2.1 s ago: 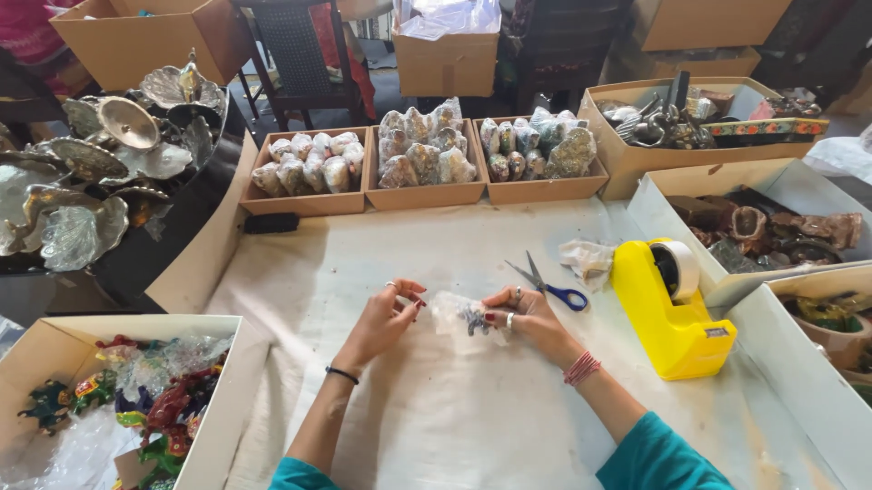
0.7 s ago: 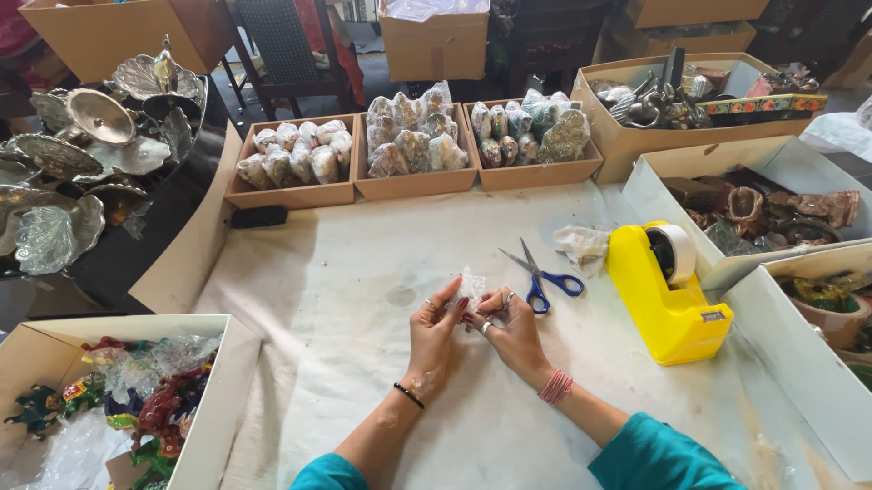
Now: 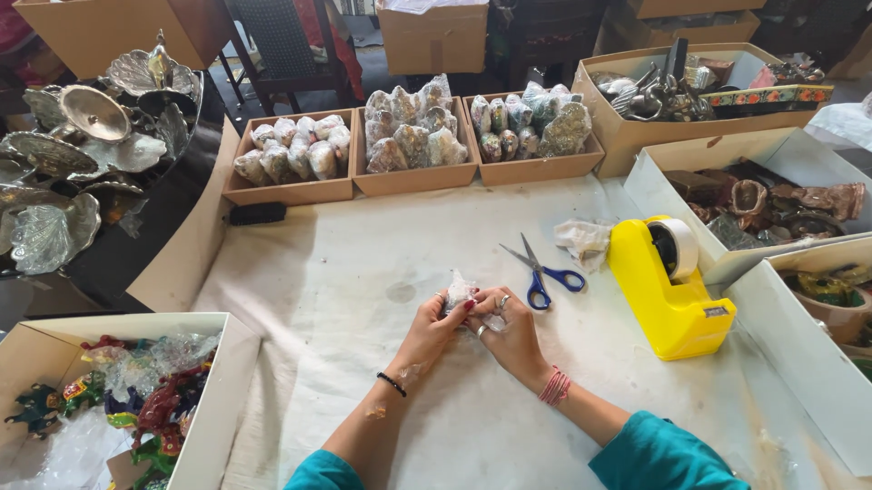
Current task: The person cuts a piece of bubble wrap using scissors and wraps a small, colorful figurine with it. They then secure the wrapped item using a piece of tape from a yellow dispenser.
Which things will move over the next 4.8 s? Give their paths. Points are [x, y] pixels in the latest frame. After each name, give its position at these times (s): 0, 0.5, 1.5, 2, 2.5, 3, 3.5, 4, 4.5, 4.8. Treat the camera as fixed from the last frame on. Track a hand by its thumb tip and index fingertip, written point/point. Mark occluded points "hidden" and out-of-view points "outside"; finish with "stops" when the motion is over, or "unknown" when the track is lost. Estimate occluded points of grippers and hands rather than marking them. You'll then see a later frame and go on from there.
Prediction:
small figurine in bubble wrap: [461, 295] [474, 315] [470, 311] [467, 307] [467, 309] [466, 308] [461, 306] [477, 309] stops
left hand: [465, 302]/[473, 292] [476, 316]/[484, 309] [477, 312]/[482, 295] [475, 310]/[478, 288] [468, 308]/[478, 288] [465, 305]/[475, 288] [469, 307]/[479, 284] [471, 304]/[477, 283] [469, 325]/[477, 302] [463, 310]/[478, 297]
right hand: [469, 319]/[477, 313] [485, 308]/[471, 296] [483, 303]/[485, 295] [488, 309]/[481, 300] [479, 319]/[473, 304] [482, 322]/[478, 313] [497, 332]/[478, 312] [477, 332]/[482, 296] [493, 320]/[491, 291] [503, 314]/[510, 266]

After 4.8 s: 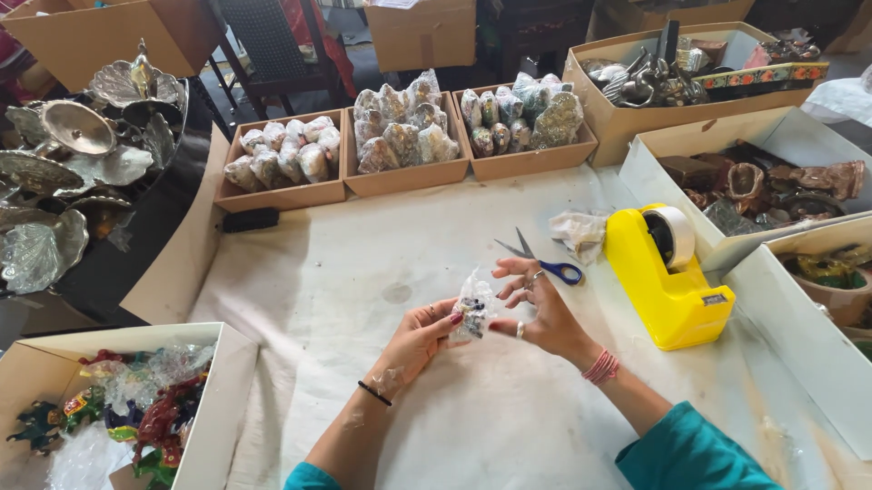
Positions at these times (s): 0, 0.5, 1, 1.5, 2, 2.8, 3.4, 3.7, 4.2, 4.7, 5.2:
small figurine in bubble wrap: [473, 308] [478, 316] [468, 320] [479, 327] [477, 313] [474, 303] [476, 310] [478, 311] [482, 320] [475, 318] [474, 327]
left hand: [455, 314]/[470, 299] [464, 321]/[477, 310] [474, 336]/[467, 300] [472, 341]/[442, 278] [468, 325]/[477, 305] [469, 321]/[476, 296] [466, 317]/[479, 298] [469, 321]/[483, 300] [473, 331]/[487, 308] [468, 319]/[482, 297] [469, 323]/[480, 307]
right hand: [495, 318]/[500, 267] [486, 316]/[486, 308] [485, 321]/[488, 276] [486, 341]/[474, 308] [531, 267]/[517, 266] [496, 304]/[489, 299] [509, 298]/[503, 284] [499, 304]/[493, 301] [499, 309]/[483, 298] [489, 313]/[485, 299] [489, 321]/[487, 317]

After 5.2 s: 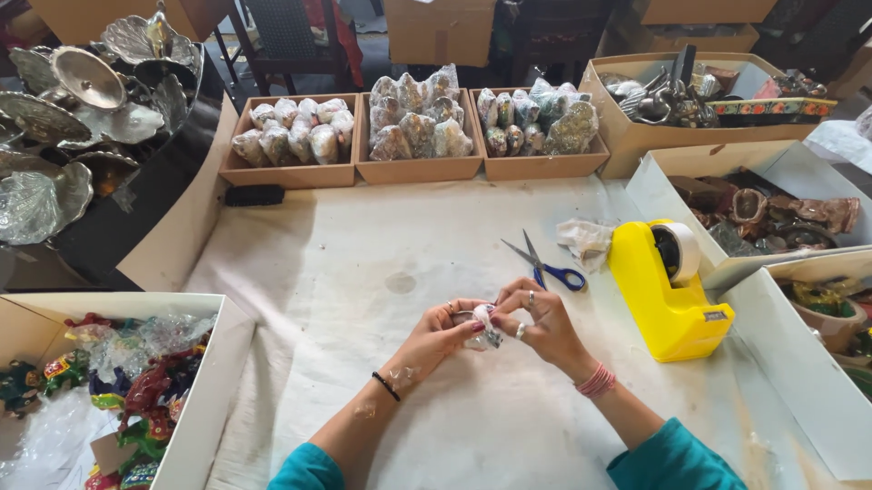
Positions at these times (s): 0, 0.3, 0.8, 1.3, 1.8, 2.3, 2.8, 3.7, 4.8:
small figurine in bubble wrap: [481, 327] [486, 335] [483, 319] [476, 313] [475, 305] [474, 302] [469, 306] [484, 307] [490, 314]
left hand: [477, 322]/[488, 307] [482, 333]/[492, 319] [479, 316]/[485, 299] [470, 306]/[478, 290] [466, 302]/[473, 284] [463, 304]/[469, 282] [440, 304]/[474, 285] [468, 307]/[471, 292] [499, 325]/[496, 298]
right hand: [497, 321]/[496, 318] [496, 330]/[485, 306] [501, 320]/[491, 308] [489, 334]/[485, 313] [495, 329]/[479, 312] [487, 330]/[470, 307] [493, 326]/[481, 306] [494, 315]/[501, 279] [428, 422]/[423, 394]

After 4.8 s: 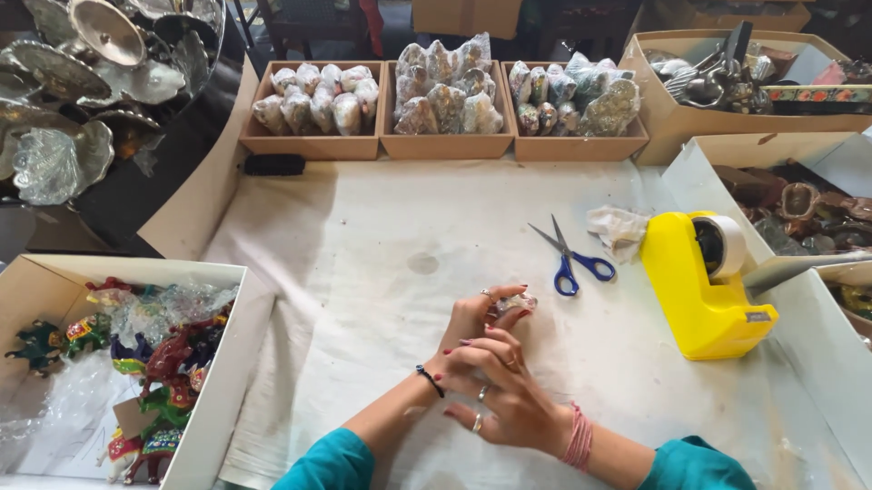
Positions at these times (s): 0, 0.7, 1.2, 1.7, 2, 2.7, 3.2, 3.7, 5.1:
small figurine in bubble wrap: [515, 302] [517, 309] [520, 311] [518, 314] [519, 317] [516, 317] [521, 323] [516, 306] [501, 296]
small piece of clear tape: hidden [552, 299] [538, 315] [533, 318] [530, 318] [528, 318] hidden hidden hidden
left hand: [524, 314]/[521, 286] [523, 316]/[515, 290] [525, 320]/[514, 293] [526, 322]/[515, 295] [532, 329]/[519, 303] [530, 329]/[517, 305] [532, 335]/[525, 311] [523, 315]/[513, 300] [498, 297]/[493, 274]
right hand: [447, 409]/[444, 381] [562, 300]/[558, 297] [543, 316]/[544, 316] [542, 318]/[541, 315] [539, 318]/[539, 316] [536, 319]/[541, 315] [535, 323]/[546, 311] [532, 304]/[531, 299] [516, 342]/[527, 291]

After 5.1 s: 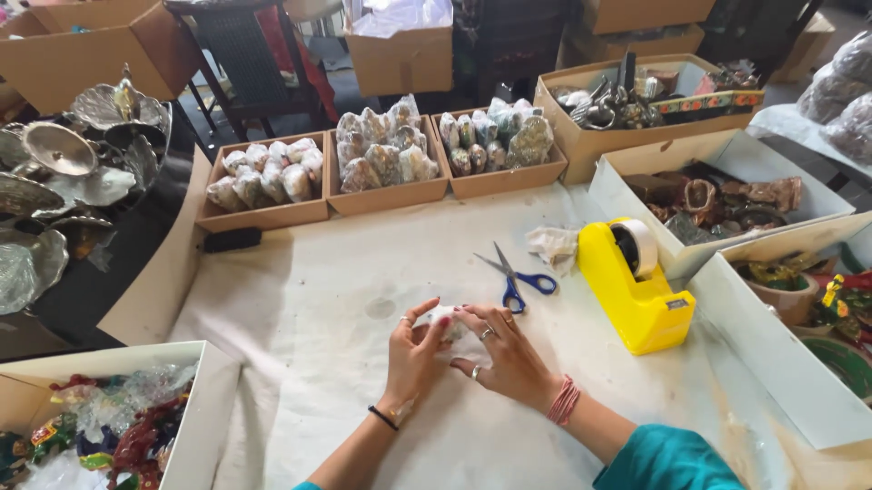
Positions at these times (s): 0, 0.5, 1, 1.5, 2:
small figurine in bubble wrap: [443, 320] [468, 314] [469, 319] [467, 323] [471, 315]
left hand: [443, 321]/[438, 301] [461, 336]/[454, 304] [460, 336]/[455, 306] [460, 337]/[458, 310] [463, 327]/[453, 296]
right hand: [461, 359]/[459, 310] [477, 331]/[470, 308] [475, 330]/[471, 310] [477, 334]/[478, 308] [485, 323]/[478, 298]

